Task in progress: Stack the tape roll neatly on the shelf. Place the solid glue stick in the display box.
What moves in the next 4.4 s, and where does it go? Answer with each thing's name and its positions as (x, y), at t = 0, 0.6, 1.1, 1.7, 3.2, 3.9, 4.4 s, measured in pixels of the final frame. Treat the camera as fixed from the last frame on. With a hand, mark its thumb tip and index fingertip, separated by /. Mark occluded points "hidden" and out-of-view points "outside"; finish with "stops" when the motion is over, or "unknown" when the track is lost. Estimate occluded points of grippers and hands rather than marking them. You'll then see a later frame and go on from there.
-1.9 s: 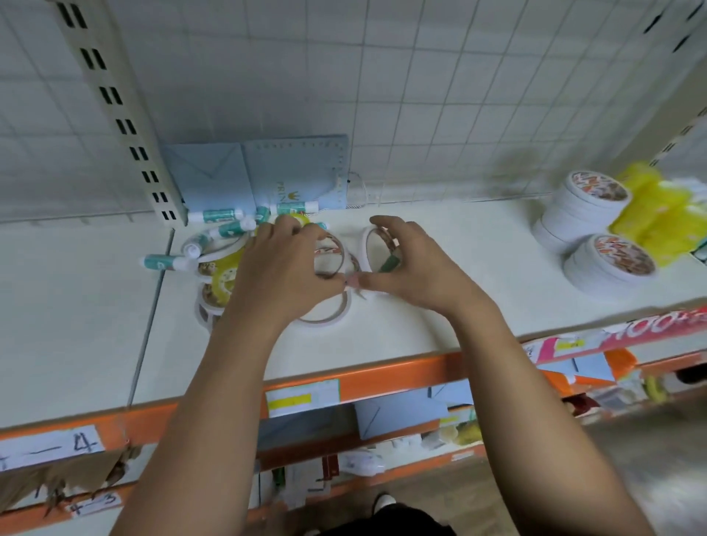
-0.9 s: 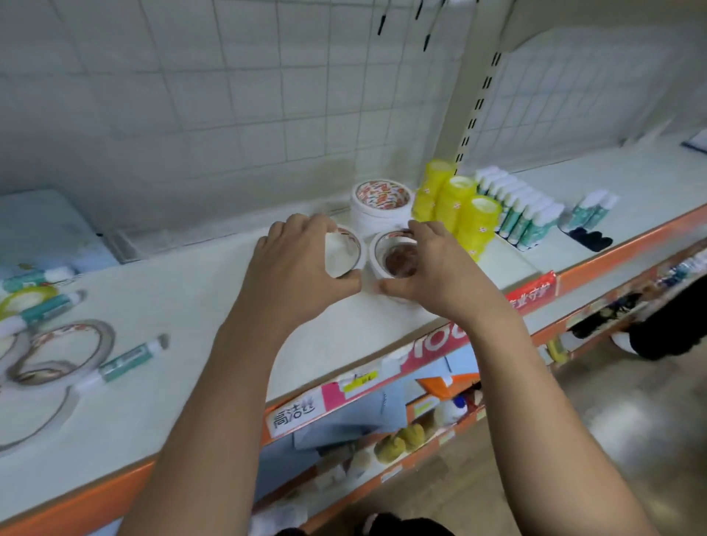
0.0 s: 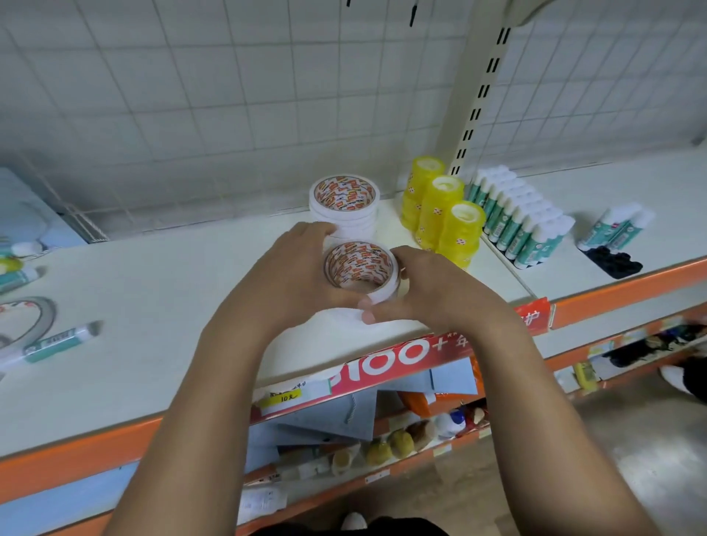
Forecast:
green and white glue stick: (57, 344) (57, 344) (57, 344) hidden (65, 338) (424, 375) (644, 372)
green and white glue stick: (13, 281) (13, 281) (13, 281) (13, 281) outside (366, 370) (608, 355)
left hand: (372, 304)/(340, 229) (371, 304)/(341, 259) (245, 301)/(236, 280) outside outside (357, 378)/(383, 351) (591, 367)/(626, 339)
right hand: (359, 318)/(375, 267) (363, 316)/(379, 264) (260, 270)/(265, 237) outside (34, 352)/(39, 337) (415, 391)/(397, 365) (650, 377)/(633, 358)

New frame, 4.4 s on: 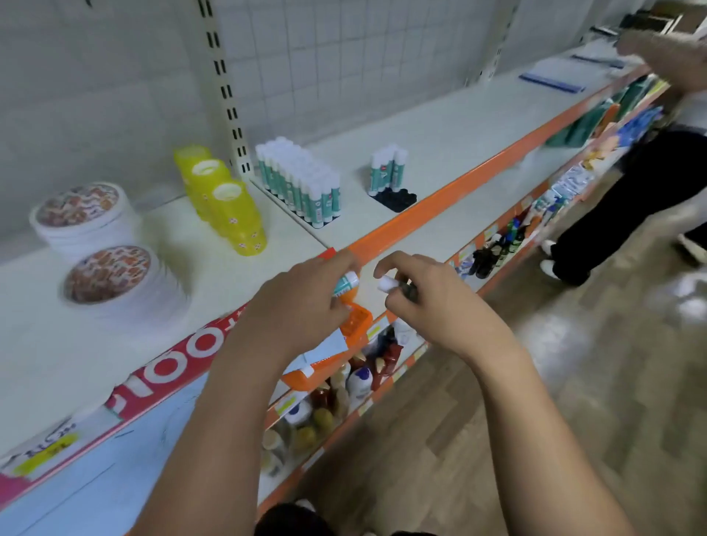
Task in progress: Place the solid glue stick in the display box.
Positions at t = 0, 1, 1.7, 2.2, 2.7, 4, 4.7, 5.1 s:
green and white glue stick: (395, 286) (400, 190) (407, 170) (403, 163) (402, 167) (404, 161) stops
green and white glue stick: (345, 284) (386, 201) (412, 194) (412, 194) hidden (397, 183) (394, 163) (388, 171)
left hand: (344, 299)/(361, 266) (375, 207)/(384, 197) (395, 161)/(392, 157) (394, 160)/(392, 154) (394, 164)/(389, 163) (381, 190)/(368, 180) (381, 162)/(373, 151) (380, 171)/(378, 159)
right hand: (389, 289)/(375, 279) (398, 194)/(387, 186) (407, 175)/(399, 178) (411, 192)/(403, 198) (415, 196)/(413, 203) (400, 195)/(390, 186) (399, 200)/(391, 197) (397, 198)/(387, 197)

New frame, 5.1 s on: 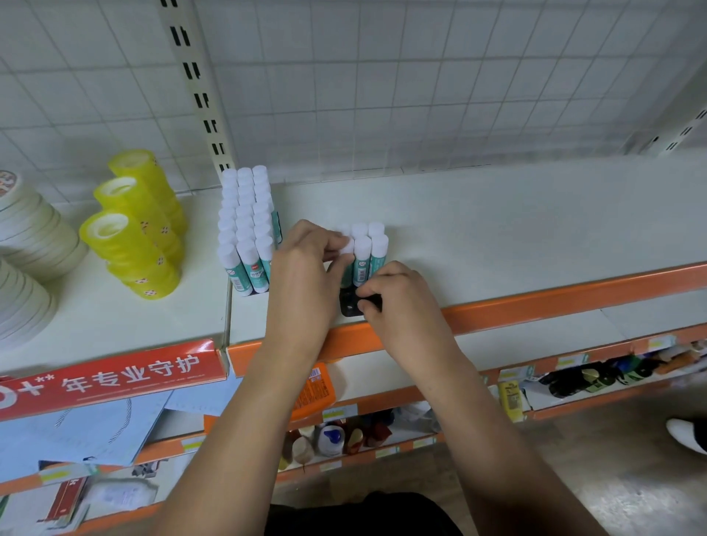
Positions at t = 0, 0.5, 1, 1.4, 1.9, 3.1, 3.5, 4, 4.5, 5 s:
green and white glue stick: hidden hidden hidden hidden hidden outside outside outside outside (249, 365)
green and white glue stick: hidden hidden hidden hidden hidden hidden outside outside outside (228, 328)
left hand: (343, 256)/(344, 240) (339, 274)/(325, 252) outside outside outside outside outside outside outside/(37, 410) (230, 318)/(254, 306)
right hand: (363, 298)/(355, 288) (357, 304)/(354, 288) (45, 384)/(42, 367) outside outside outside outside outside (67, 531)/(77, 477) (287, 370)/(288, 338)

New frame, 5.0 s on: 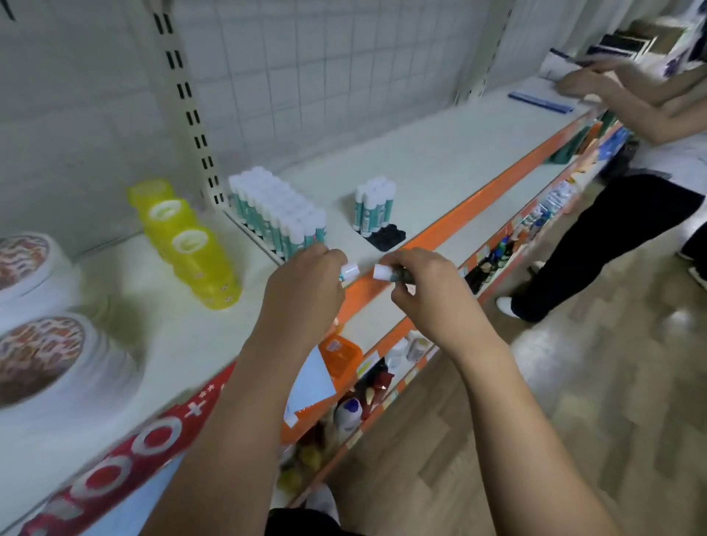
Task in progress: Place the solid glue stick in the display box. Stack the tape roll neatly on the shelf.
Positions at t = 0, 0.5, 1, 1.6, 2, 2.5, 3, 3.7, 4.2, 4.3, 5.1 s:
green and white glue stick: (393, 274) (387, 233) (392, 222) (391, 211) stops
green and white glue stick: (346, 273) (369, 252) (357, 255) (343, 258) (343, 258) (367, 250) (390, 225) (392, 211) (388, 212) (389, 212) hidden
left hand: (334, 272)/(342, 259) (355, 254)/(363, 244) (378, 226)/(370, 230) (391, 235)/(392, 234) (391, 237)/(392, 237) (363, 249)/(363, 238) (388, 231)/(389, 210) (389, 215)/(383, 198) (389, 217)/(376, 215) (390, 221)/(374, 223) outside
right hand: (398, 281)/(383, 264) (397, 238)/(376, 225) (401, 228)/(382, 213) (398, 213)/(395, 198) (396, 219)/(398, 208) (403, 228)/(406, 226) (398, 233)/(395, 231) (394, 231)/(393, 229) (397, 231)/(397, 229) (402, 226)/(403, 224) outside

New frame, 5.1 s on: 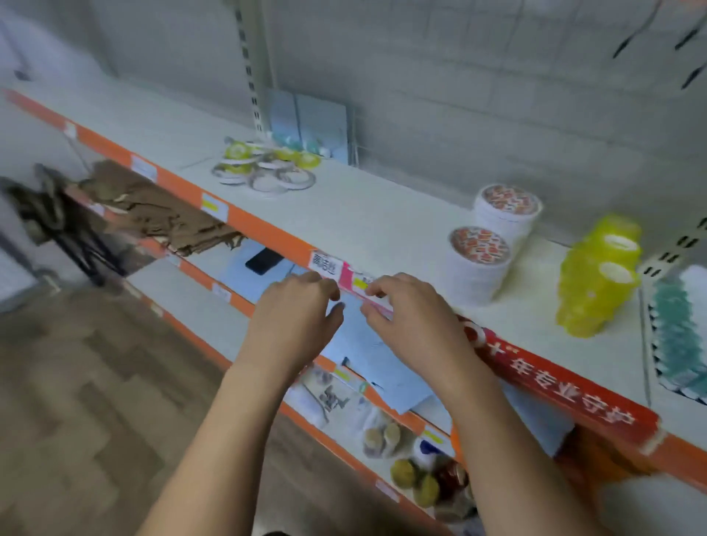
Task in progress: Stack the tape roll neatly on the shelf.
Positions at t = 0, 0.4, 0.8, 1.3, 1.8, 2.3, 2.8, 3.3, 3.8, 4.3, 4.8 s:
small yellow tape roll: (239, 151) (239, 151) (239, 151) (244, 146) (249, 143) (265, 153) (381, 255) (510, 340) (548, 315) (566, 331) (578, 344)
small yellow tape roll: hidden (290, 155) (290, 155) (290, 155) (288, 151) (299, 164) (405, 290) (551, 382) (585, 349) (584, 354) (570, 355)
left hand: (342, 298)/(337, 289) (244, 232)/(246, 229) (240, 188)/(240, 185) (241, 155)/(243, 139) (248, 148)/(253, 142) (264, 156)/(279, 143) (372, 261)/(399, 252) (518, 361)/(538, 326) (553, 323)/(575, 299) (571, 343)/(574, 306) (566, 355)/(559, 338)
right hand: (365, 301)/(366, 289) (259, 238)/(263, 230) (250, 191)/(251, 187) (252, 156)/(252, 157) (281, 153)/(287, 143) (283, 166)/(295, 152) (381, 283)/(404, 271) (526, 375)/(551, 351) (560, 345)/(620, 326) (585, 357)/(618, 328) (584, 365)/(606, 336)

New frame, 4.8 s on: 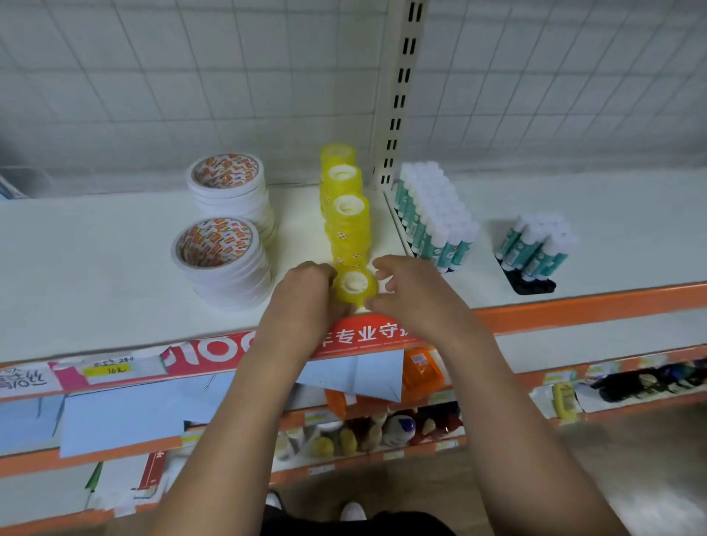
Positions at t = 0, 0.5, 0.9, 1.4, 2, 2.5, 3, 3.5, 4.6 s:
small yellow tape roll: (355, 284) (350, 279) (350, 267) (350, 266) (350, 266) (350, 266) (350, 266) (339, 268) hidden
small yellow tape roll: (355, 296) (350, 291) (350, 279) (351, 279) (351, 279) (351, 279) (350, 279) (340, 280) hidden
stack of yellow tape rolls: (350, 229) (350, 229) (350, 229) (353, 215) (351, 215) (347, 216) (345, 216) (345, 216) hidden
left hand: (349, 302)/(339, 287) (344, 294)/(337, 281) (345, 278)/(337, 272) (331, 244)/(328, 225) (322, 242)/(325, 234) (327, 244)/(329, 237) (332, 278)/(324, 279) (317, 294)/(319, 277) outside
right hand: (367, 300)/(371, 262) (350, 300)/(358, 271) (357, 286)/(363, 258) (380, 234)/(375, 228) (339, 235)/(346, 223) (356, 238)/(354, 225) (362, 287)/(365, 272) (345, 284)/(334, 271) outside

